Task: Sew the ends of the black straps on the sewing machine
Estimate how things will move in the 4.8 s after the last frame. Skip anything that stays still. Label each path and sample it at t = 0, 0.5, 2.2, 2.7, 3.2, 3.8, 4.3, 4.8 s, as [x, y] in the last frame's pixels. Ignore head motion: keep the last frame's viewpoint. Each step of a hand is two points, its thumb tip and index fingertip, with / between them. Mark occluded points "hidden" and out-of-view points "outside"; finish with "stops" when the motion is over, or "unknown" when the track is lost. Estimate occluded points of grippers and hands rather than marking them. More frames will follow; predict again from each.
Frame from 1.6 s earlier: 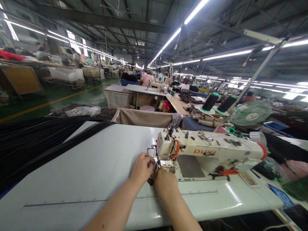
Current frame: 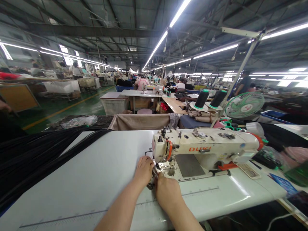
long black strap: hidden hidden hidden outside outside outside [162, 189] [161, 185]
left hand: [152, 163]/[154, 165] [148, 158]/[149, 163] [139, 165]/[138, 166] [173, 229]/outside outside [165, 222]/[158, 229] [152, 176]/[152, 162] [153, 188]/[145, 167]
right hand: [161, 180]/[160, 180] [166, 188]/[166, 191] outside outside outside outside [171, 209]/[164, 191] [165, 196]/[162, 184]

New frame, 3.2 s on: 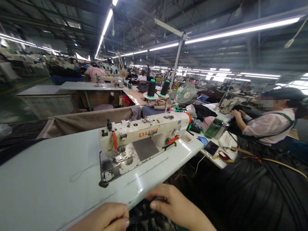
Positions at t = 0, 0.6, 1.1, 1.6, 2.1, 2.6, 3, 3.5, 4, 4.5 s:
thread snips: hidden hidden hidden hidden hidden hidden hidden [149, 192] [134, 194] [138, 192]
long black strap: [142, 218] [125, 216] [119, 179] [119, 175] [119, 175] [116, 191] [103, 188] [96, 192] [98, 184] [85, 179]
left hand: [131, 220]/[126, 230] [115, 207]/[109, 217] [108, 172]/[108, 158] [110, 182]/[98, 166] [109, 185]/[96, 167] [98, 184]/[89, 173] [95, 176]/[101, 180] [49, 178]/[52, 181] [102, 179]/[106, 182] [106, 179]/[111, 181]
right hand: [154, 205]/[147, 201] [136, 220]/[137, 223] [128, 191]/[123, 180] [123, 183]/[120, 175] [122, 183]/[119, 173] [122, 200]/[120, 192] [117, 198]/[119, 200] [140, 199]/[147, 201] [124, 200]/[130, 202] [127, 200]/[135, 205]

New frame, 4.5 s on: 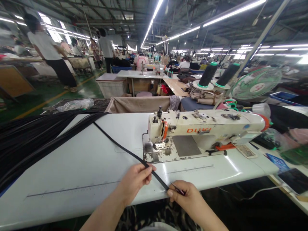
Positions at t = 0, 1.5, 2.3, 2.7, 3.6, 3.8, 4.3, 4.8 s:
thread snips: [178, 190] [178, 187] [173, 216] [168, 198] [161, 172] [159, 166] [160, 169] hidden
long black strap: [135, 156] [128, 140] [123, 136] [122, 134] [121, 129] [121, 129] [122, 127] [123, 127]
left hand: [152, 164]/[153, 167] [162, 171]/[161, 177] [159, 163]/[156, 171] [149, 160]/[149, 159] [143, 146]/[148, 141] [148, 152]/[155, 150] stops
right hand: [167, 192]/[173, 201] [167, 185]/[168, 196] [171, 197]/[158, 190] [165, 184]/[153, 182] [159, 164]/[153, 162] [159, 159]/[153, 157] [159, 159]/[155, 156] [158, 157]/[155, 155]

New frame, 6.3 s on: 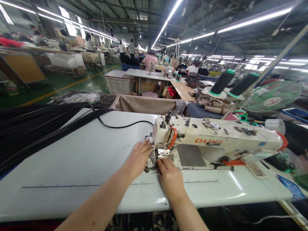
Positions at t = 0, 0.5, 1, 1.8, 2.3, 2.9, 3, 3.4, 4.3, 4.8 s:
thread snips: hidden hidden hidden [158, 172] [162, 176] [179, 179] stops
long black strap: [127, 126] [125, 126] [125, 126] [125, 125] [125, 124] [125, 124] [125, 124] [125, 124] [124, 122] [128, 105]
left hand: [148, 153]/[155, 147] [149, 152]/[149, 141] [147, 152]/[151, 146] [151, 158]/[158, 156] [149, 157]/[156, 154] [146, 156]/[156, 153] [146, 156]/[156, 153] [147, 152]/[156, 149] [152, 146]/[150, 145] [147, 147]/[147, 146]
right hand: [163, 166]/[156, 160] [162, 166]/[156, 159] [162, 166]/[156, 157] [162, 166]/[157, 155] [169, 172]/[161, 164] [184, 178]/[177, 167] stops

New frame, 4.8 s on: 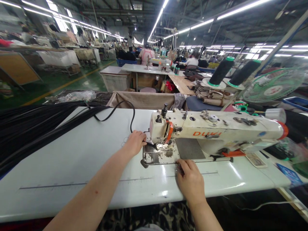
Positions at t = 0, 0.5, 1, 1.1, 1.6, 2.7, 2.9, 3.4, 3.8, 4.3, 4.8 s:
thread snips: [180, 171] [180, 170] [180, 169] [180, 169] [180, 170] [177, 168] [173, 164] [164, 158] [160, 156] [167, 156] [165, 175]
long black strap: [124, 101] [113, 111] [78, 163] [80, 163] [106, 167] [119, 168] [119, 168] [116, 170] [116, 170] [118, 174] [116, 185]
left hand: [145, 142]/[145, 141] [146, 144]/[149, 144] [146, 148]/[149, 149] [146, 151]/[150, 150] [155, 162]/[156, 157] [155, 158]/[154, 150] [153, 153]/[155, 152] [151, 157]/[153, 155] [151, 154]/[152, 159] [153, 164]/[152, 166] [153, 208]/[153, 205]
right hand: [183, 169]/[177, 161] [183, 170]/[177, 161] [183, 170]/[177, 160] [183, 169]/[177, 160] [183, 170]/[177, 160] [178, 168]/[172, 159] [173, 164]/[169, 156] [166, 160]/[164, 155] [161, 157]/[162, 157] [164, 155]/[167, 153] [170, 173]/[156, 161]

